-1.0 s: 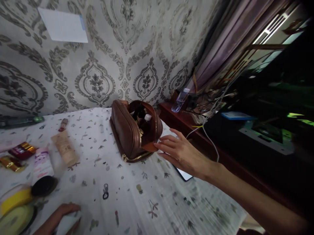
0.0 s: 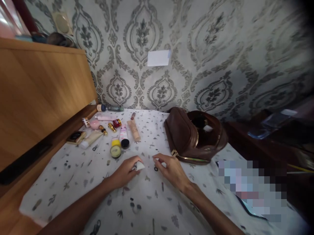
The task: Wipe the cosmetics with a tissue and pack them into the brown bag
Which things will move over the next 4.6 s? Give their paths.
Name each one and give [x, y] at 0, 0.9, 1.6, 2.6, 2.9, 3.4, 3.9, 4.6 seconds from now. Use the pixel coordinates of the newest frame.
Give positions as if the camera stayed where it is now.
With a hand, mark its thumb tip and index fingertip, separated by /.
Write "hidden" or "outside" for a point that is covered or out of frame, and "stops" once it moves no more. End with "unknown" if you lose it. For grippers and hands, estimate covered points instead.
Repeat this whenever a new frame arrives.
white tissue: [139, 166] [139, 168] [138, 168] [138, 167] [138, 167] [115, 125] [107, 130] [95, 114]
left hand: [142, 169]/[143, 166] [140, 172]/[143, 166] [139, 172]/[142, 168] [139, 172]/[142, 167] [139, 172]/[141, 167] [118, 128]/[118, 127] [109, 131]/[110, 130] [96, 115]/[97, 114]
right hand: [155, 158]/[151, 159] [137, 153]/[135, 155] stops

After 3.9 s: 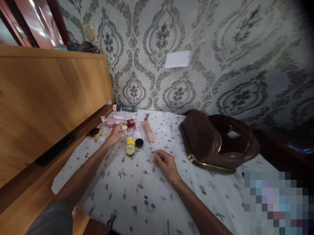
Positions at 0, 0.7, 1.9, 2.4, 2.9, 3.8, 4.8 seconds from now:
white tissue: [123, 129] [112, 113] hidden [140, 114] [162, 161] [151, 149] [162, 162]
green bottle: [129, 109] [129, 109] hidden [144, 107] [168, 150] [153, 166] [172, 163]
left hand: [125, 130]/[126, 129] [113, 115]/[114, 113] unknown
right hand: [153, 153]/[151, 155] [153, 152]/[151, 155] [155, 155]/[151, 154] [157, 150]/[153, 148] [170, 157]/[160, 153] [152, 175]/[152, 162] [172, 162]/[169, 150]

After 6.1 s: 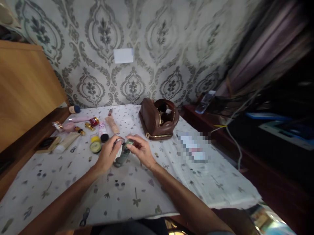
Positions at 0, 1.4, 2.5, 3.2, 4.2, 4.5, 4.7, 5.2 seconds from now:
green bottle: [123, 154] [128, 155] [192, 138] [165, 114] [177, 110] [177, 111] [170, 112] [161, 113]
left hand: [122, 140]/[122, 144] [125, 164]/[120, 161] [153, 118]/[158, 112] [153, 118]/[159, 113] [151, 119]/[160, 113] stops
right hand: [127, 145]/[125, 139] [131, 146]/[132, 140] [201, 143]/[203, 136] [162, 114]/[162, 111] [178, 109]/[176, 106] [178, 111]/[176, 108] [169, 113]/[168, 112] [161, 117]/[160, 113]

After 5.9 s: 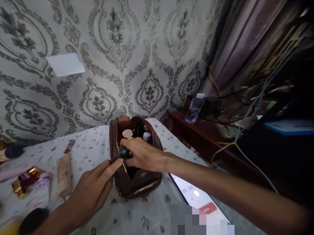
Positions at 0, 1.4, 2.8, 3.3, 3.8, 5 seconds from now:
small gold bottle: [20, 190] [20, 190] [20, 190] [20, 190] [20, 190] [22, 227]
brown leather bag: [136, 158] [129, 155] stops
left hand: [109, 175]/[124, 159] outside outside outside outside outside
right hand: [125, 163]/[127, 156] outside [57, 193]/[64, 179] [32, 195]/[42, 186] [21, 196]/[30, 183] outside

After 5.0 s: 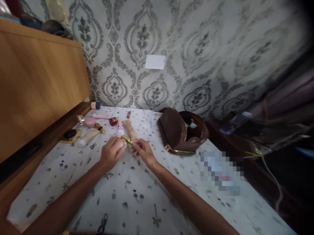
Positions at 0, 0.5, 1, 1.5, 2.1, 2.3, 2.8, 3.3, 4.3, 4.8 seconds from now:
white tissue: [122, 146] [127, 151] [127, 153] [128, 154] [129, 155] [129, 156] [128, 153] [143, 158] [134, 158] [131, 160]
small gold bottle: [128, 140] [134, 141] [132, 140] [131, 140] [131, 141] [131, 141] [133, 141] [148, 159] [142, 160] [140, 161]
left hand: [125, 145]/[126, 143] [130, 150]/[131, 149] [131, 152]/[130, 152] [131, 153]/[131, 153] [134, 155]/[132, 155] [134, 155]/[133, 155] [131, 152]/[132, 151] [148, 157]/[147, 155] [138, 150]/[139, 149] [137, 150]/[137, 151]
right hand: [131, 142]/[133, 145] [139, 145]/[140, 147] [133, 144]/[132, 141] [132, 146]/[130, 144] [133, 144]/[131, 143] [131, 147]/[131, 141] [138, 142]/[136, 141] [153, 157]/[148, 156] [148, 160]/[145, 158] [148, 162]/[146, 157]

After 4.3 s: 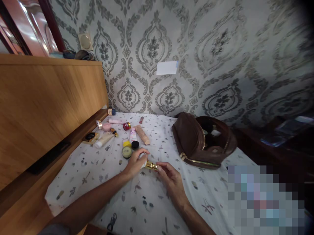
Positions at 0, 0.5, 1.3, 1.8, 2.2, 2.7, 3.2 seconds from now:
white tissue: [144, 163] [140, 165] [145, 170] [141, 169] [143, 167] [142, 165] [150, 168]
left hand: [148, 155]/[149, 155] [147, 156]/[147, 156] [152, 161]/[151, 163] [154, 163]/[151, 165] [152, 154]/[152, 162] [142, 147]/[151, 158] [161, 169]/[159, 166]
right hand: [158, 166]/[155, 165] [157, 168]/[156, 164] [154, 173]/[153, 171] [157, 175]/[156, 172] [160, 171]/[160, 170] [156, 169]/[158, 172] [152, 171]/[154, 176]

